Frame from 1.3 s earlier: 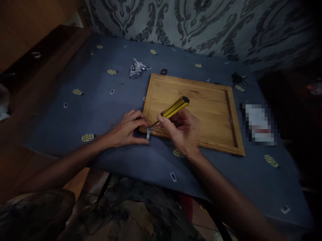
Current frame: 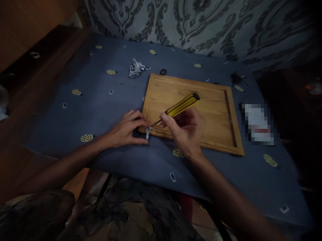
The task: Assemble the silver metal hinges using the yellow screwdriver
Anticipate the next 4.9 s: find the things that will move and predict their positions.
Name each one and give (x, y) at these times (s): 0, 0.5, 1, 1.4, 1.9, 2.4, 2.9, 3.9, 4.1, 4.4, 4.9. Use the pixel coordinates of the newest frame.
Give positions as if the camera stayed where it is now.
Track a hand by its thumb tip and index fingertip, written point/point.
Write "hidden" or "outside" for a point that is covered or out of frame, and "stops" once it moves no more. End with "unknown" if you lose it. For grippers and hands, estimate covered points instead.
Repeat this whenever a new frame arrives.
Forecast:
yellow and black screwdriver: (177, 109) (171, 112) (169, 112) (173, 115) (172, 113) (169, 114) (167, 114) (170, 112) (168, 114) (166, 113) (197, 105)
right hand: (159, 113)/(169, 116) (152, 116)/(161, 117) (155, 120)/(155, 115) (158, 116)/(165, 120) (155, 116)/(161, 118) (152, 118)/(162, 123) (151, 122)/(157, 122) (154, 117)/(163, 122) (150, 121)/(158, 120) (154, 123)/(154, 118) (170, 107)/(176, 112)

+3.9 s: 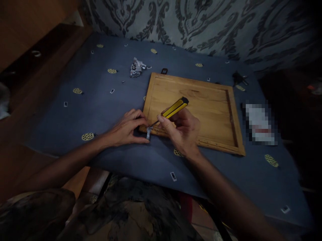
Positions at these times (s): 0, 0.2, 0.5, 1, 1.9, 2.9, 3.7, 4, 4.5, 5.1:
yellow and black screwdriver: (171, 111) (168, 113) (167, 112) (198, 104) (168, 110) (173, 110) (168, 111) (192, 105) (173, 110) (170, 114)
right hand: (155, 116)/(164, 121) (151, 120)/(159, 119) (155, 121)/(154, 117) (171, 106)/(177, 111) (153, 121)/(155, 116) (154, 114)/(162, 116) (152, 121)/(156, 120) (165, 110)/(171, 115) (155, 113)/(163, 117) (151, 116)/(165, 123)

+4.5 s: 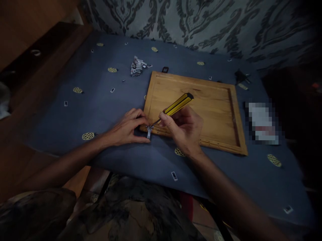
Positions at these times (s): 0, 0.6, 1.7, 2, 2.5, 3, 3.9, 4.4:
yellow and black screwdriver: (174, 109) (171, 113) (171, 111) (168, 109) (200, 101) (173, 109) (167, 111) (176, 112)
right hand: (156, 112)/(164, 116) (152, 115)/(166, 122) (151, 116)/(162, 117) (153, 118)/(157, 118) (169, 107)/(177, 113) (156, 112)/(167, 118) (152, 120)/(160, 122) (159, 115)/(168, 121)

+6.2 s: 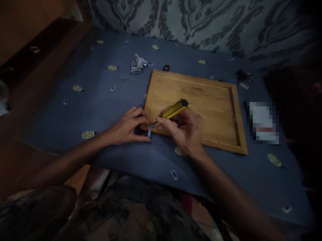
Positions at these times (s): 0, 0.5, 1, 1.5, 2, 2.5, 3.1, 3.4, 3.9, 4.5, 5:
yellow and black screwdriver: (171, 112) (181, 108) (173, 110) (171, 110) (177, 108) (173, 110) (205, 106) (181, 110) (174, 111) (173, 111) (172, 113)
right hand: (153, 118)/(161, 120) (164, 110)/(170, 111) (157, 114)/(162, 115) (154, 118)/(157, 115) (162, 112)/(163, 111) (156, 116)/(160, 113) (174, 108)/(181, 114) (161, 112)/(170, 115) (157, 113)/(166, 116) (156, 117)/(163, 118) (152, 119)/(160, 116)

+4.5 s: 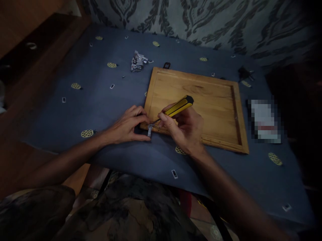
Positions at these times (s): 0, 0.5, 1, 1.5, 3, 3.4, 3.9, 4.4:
yellow and black screwdriver: (174, 110) (173, 111) (172, 110) (188, 105) hidden (176, 110) (173, 110) (171, 113)
right hand: (157, 115)/(164, 116) (152, 118)/(160, 114) (156, 117)/(161, 117) (170, 107)/(171, 109) unknown

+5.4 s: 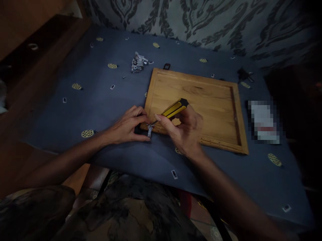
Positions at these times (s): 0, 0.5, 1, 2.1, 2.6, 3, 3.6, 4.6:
yellow and black screwdriver: (171, 112) (179, 111) (174, 111) (170, 110) (179, 109) (175, 111) (187, 100) (164, 98)
right hand: (153, 113)/(167, 121) (162, 112)/(169, 116) (157, 113)/(164, 118) (156, 112)/(159, 115) (170, 108)/(167, 110) (164, 110)/(164, 112) (185, 91)/(177, 99) (143, 86)/(138, 88)

